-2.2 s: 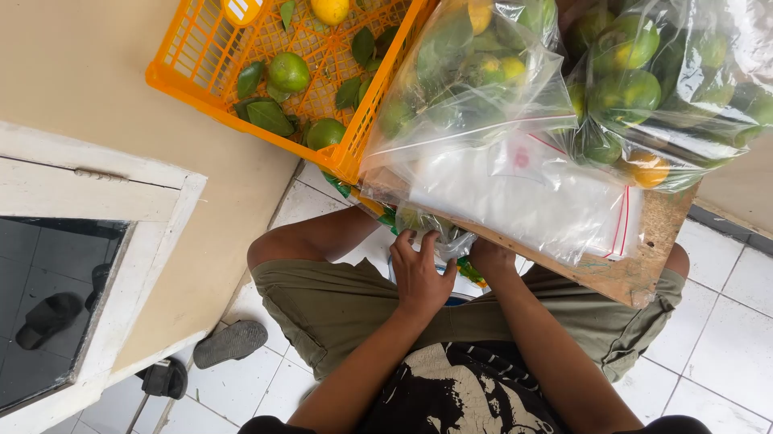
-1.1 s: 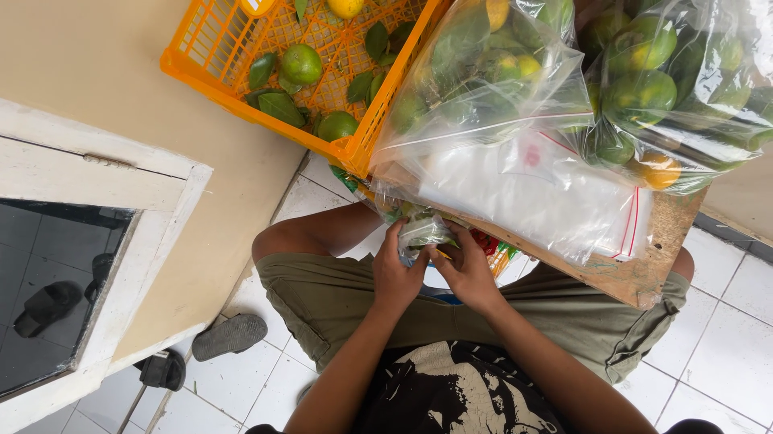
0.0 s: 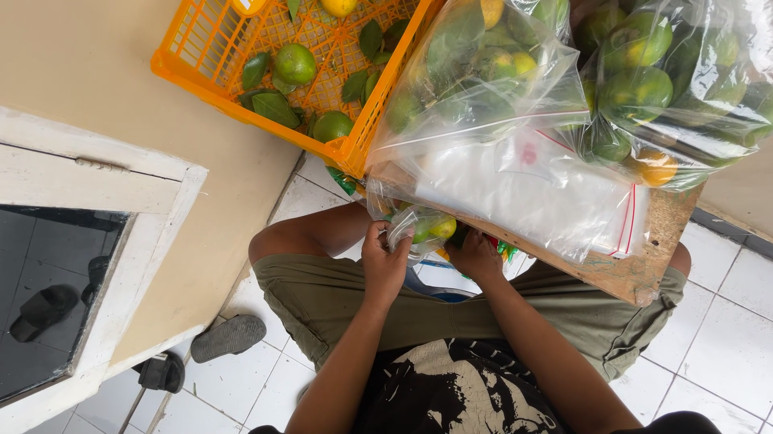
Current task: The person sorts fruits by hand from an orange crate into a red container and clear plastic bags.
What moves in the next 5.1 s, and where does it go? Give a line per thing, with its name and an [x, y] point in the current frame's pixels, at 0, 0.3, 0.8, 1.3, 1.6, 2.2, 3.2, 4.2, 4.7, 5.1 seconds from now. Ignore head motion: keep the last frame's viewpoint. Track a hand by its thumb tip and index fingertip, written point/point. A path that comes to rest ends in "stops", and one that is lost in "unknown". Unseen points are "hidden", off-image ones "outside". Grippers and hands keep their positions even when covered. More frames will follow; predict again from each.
clear zip bag of citrus fruits: [414, 223] [413, 223] [411, 229] [416, 240] [424, 241] [442, 287] [568, 166] [602, 133] [608, 136] [608, 136]
green citrus fruit: [457, 237] [457, 235] [442, 250] [434, 248] [436, 251] [479, 288] [588, 138] [581, 146] stops
left hand: [407, 236]/[398, 228] [403, 228]/[404, 226] [400, 234]/[409, 234] [401, 229]/[412, 223] [388, 216]/[400, 205] [382, 273]/[402, 251] [513, 178]/[511, 167] [525, 226]/[492, 138] [493, 266]/[456, 192] [405, 241]/[404, 219]
right hand: [444, 242]/[469, 234] [435, 245]/[473, 228] [438, 247]/[443, 241] [417, 261]/[438, 242] [418, 262]/[445, 238] [459, 303]/[492, 275] [580, 177]/[626, 127] [612, 253]/[651, 246] [575, 254]/[607, 241] [472, 285]/[455, 277]

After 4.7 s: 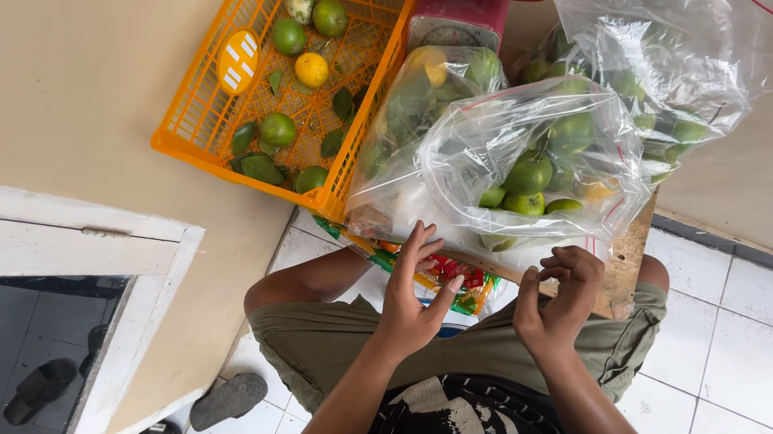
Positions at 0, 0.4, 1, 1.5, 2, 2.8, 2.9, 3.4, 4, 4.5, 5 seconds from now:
clear zip bag of citrus fruits: [534, 163] [534, 163] [534, 163] [534, 163] [534, 163] [534, 163] [534, 163] [534, 163] [534, 163] [551, 183] [557, 193]
dark green citrus fruit: hidden hidden hidden hidden [392, 240] [399, 245] [401, 244] [408, 272] [541, 218] [542, 230] [542, 230]
colorful printed plastic sack: [449, 277] [449, 277] [420, 266] [423, 272] [438, 277] [442, 280] [443, 279] [408, 253] stops
left hand: [460, 285]/[419, 222] [384, 273]/[382, 253] [385, 251]/[374, 251] [391, 252]/[382, 253] [392, 253]/[385, 252] [377, 253]/[363, 249] [379, 252]/[374, 249] [397, 259]/[397, 257] [438, 224]/[407, 185] [471, 208]/[458, 171] [475, 232]/[445, 205]
right hand: [537, 269]/[560, 253] [448, 307]/[431, 302] [397, 307]/[394, 288] [399, 287]/[397, 260] [394, 256]/[404, 237] [383, 251]/[416, 241] [384, 255]/[417, 243] [392, 282]/[412, 257] [509, 253]/[546, 188] [566, 209]/[562, 166] [523, 279]/[619, 247]

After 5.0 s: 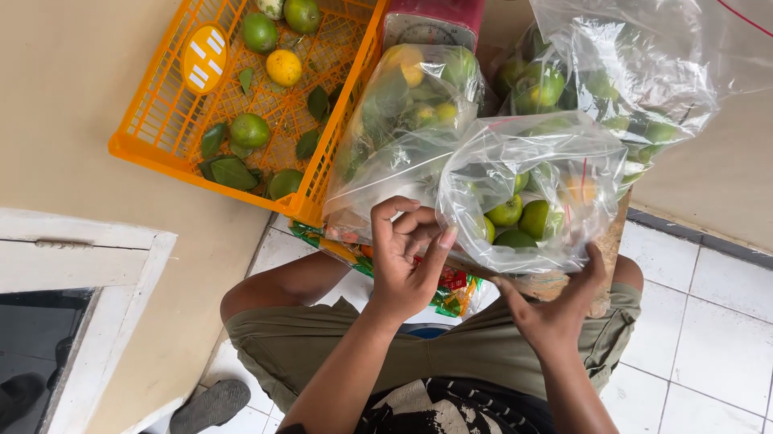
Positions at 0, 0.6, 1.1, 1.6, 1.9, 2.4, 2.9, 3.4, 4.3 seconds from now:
clear zip bag of citrus fruits: [531, 193] [495, 166] [502, 156] [497, 158] [499, 165] [502, 173] stops
left hand: [450, 239]/[419, 212] [493, 236]/[476, 216] [491, 217]/[482, 197] [487, 217]/[479, 191] [483, 229]/[476, 199] [481, 263]/[455, 217] [450, 262]/[412, 226] [315, 241]/[310, 221] [222, 129]/[208, 95]
right hand: [501, 280]/[593, 246] [504, 221]/[555, 188] [510, 220]/[549, 179] [498, 224]/[534, 180] [492, 243]/[540, 190] [500, 253]/[589, 208] [497, 273]/[531, 238] [355, 254]/[354, 223] [267, 143]/[261, 134]

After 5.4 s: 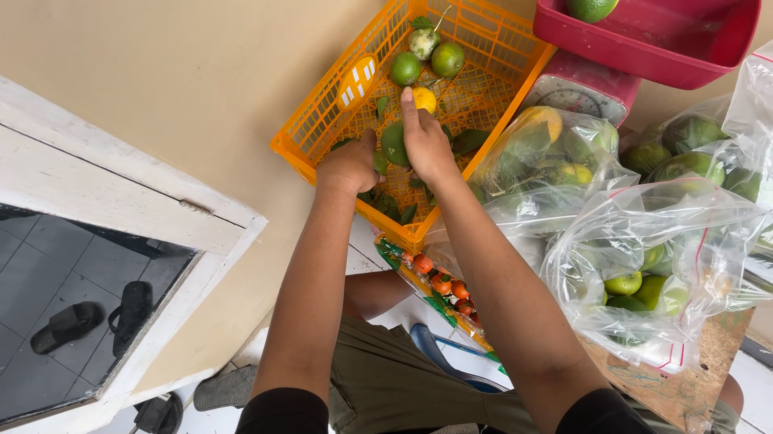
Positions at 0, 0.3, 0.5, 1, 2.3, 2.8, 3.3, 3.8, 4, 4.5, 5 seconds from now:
large dark green citrus fruit: [397, 143] [408, 121] [415, 114] [405, 121] [411, 106] [417, 113] [410, 109] [417, 114] [414, 115] [433, 155] [474, 175]
light green citrus fruit: [377, 163] [374, 129] [368, 124] [367, 123] [342, 106] [343, 120] [351, 120] [354, 125] [362, 125] [386, 164] [387, 175]
left hand: [378, 175]/[371, 140] [382, 129]/[370, 118] [350, 104]/[366, 107] [344, 95]/[379, 116] [360, 115]/[339, 86] [368, 117]/[350, 102] [377, 130]/[352, 105] [381, 139]/[356, 108] [386, 132]/[346, 117] [396, 184]/[385, 149] [394, 193]/[386, 160]
right hand: [411, 91]/[415, 113] [394, 102]/[405, 108] [409, 95]/[413, 102] [407, 100]/[402, 104] [393, 102]/[409, 92] [390, 106]/[411, 105] [387, 111]/[410, 94] [391, 114]/[421, 102] [384, 119]/[430, 99] [402, 169]/[456, 124] [438, 196]/[471, 134]

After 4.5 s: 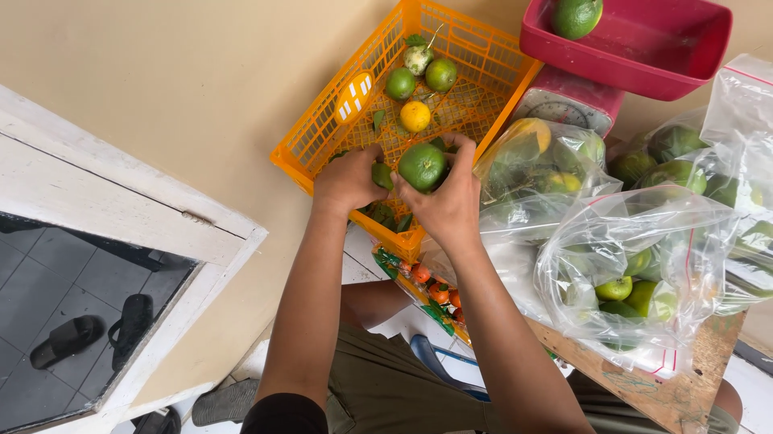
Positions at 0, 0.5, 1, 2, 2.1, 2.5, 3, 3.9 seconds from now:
large dark green citrus fruit: [423, 166] [455, 184] [557, 149] [572, 20] [563, 25] [567, 23] [576, 30] [583, 38]
light green citrus fruit: [380, 176] [382, 186] [379, 188] stops
left hand: [390, 195]/[379, 162] [388, 204]/[380, 173] [468, 175]/[457, 153] [549, 80]/[542, 23] [550, 83]/[543, 21] [550, 83]/[544, 20] [554, 82]/[547, 17] [405, 105]/[397, 80]
right hand: [394, 180]/[445, 137] [427, 206]/[457, 147] [519, 175]/[564, 119] [550, 24]/[582, 7] [550, 20]/[574, 11] [553, 20]/[577, 6] [568, 38]/[591, 7] [479, 86]/[493, 30]

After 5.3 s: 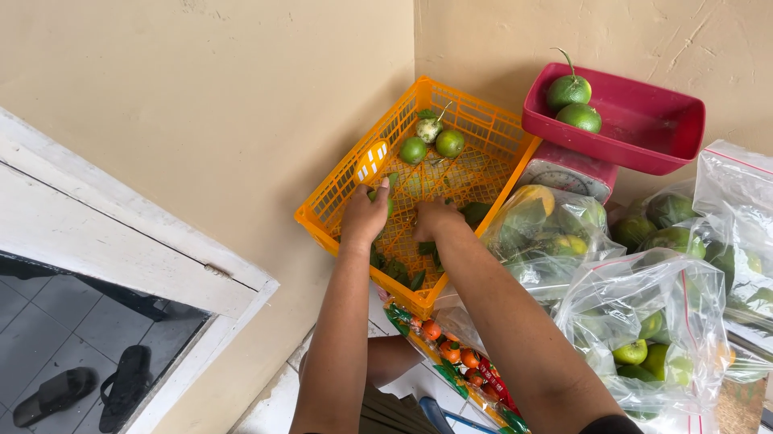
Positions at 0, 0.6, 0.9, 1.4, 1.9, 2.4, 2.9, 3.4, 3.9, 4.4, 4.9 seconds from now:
light green citrus fruit: [380, 201] [378, 189] [374, 183] [366, 180] [363, 176] [369, 173] [388, 173] [418, 179] [602, 146] [621, 97] [611, 106]
yellow citrus fruit: hidden [412, 177] [409, 176] [412, 174] [412, 175] [405, 231] [413, 229] [413, 229] hidden hidden hidden
left hand: [385, 179]/[379, 196] [375, 166]/[374, 182] [367, 164]/[371, 167] [382, 165]/[369, 168] [388, 172]/[352, 167] [389, 178]/[361, 153] [394, 173]/[380, 162] [366, 171]/[378, 153] [481, 204]/[479, 194] [470, 217]/[465, 211] [468, 218]/[463, 209]
right hand: [416, 241]/[419, 211] [399, 173]/[411, 168] [393, 177]/[408, 160] [399, 167]/[406, 167] [395, 179]/[413, 164] [396, 241]/[401, 217] [423, 161]/[406, 147] [420, 163]/[423, 160] [583, 147]/[617, 123] [611, 86]/[642, 88] [613, 100]/[625, 98]

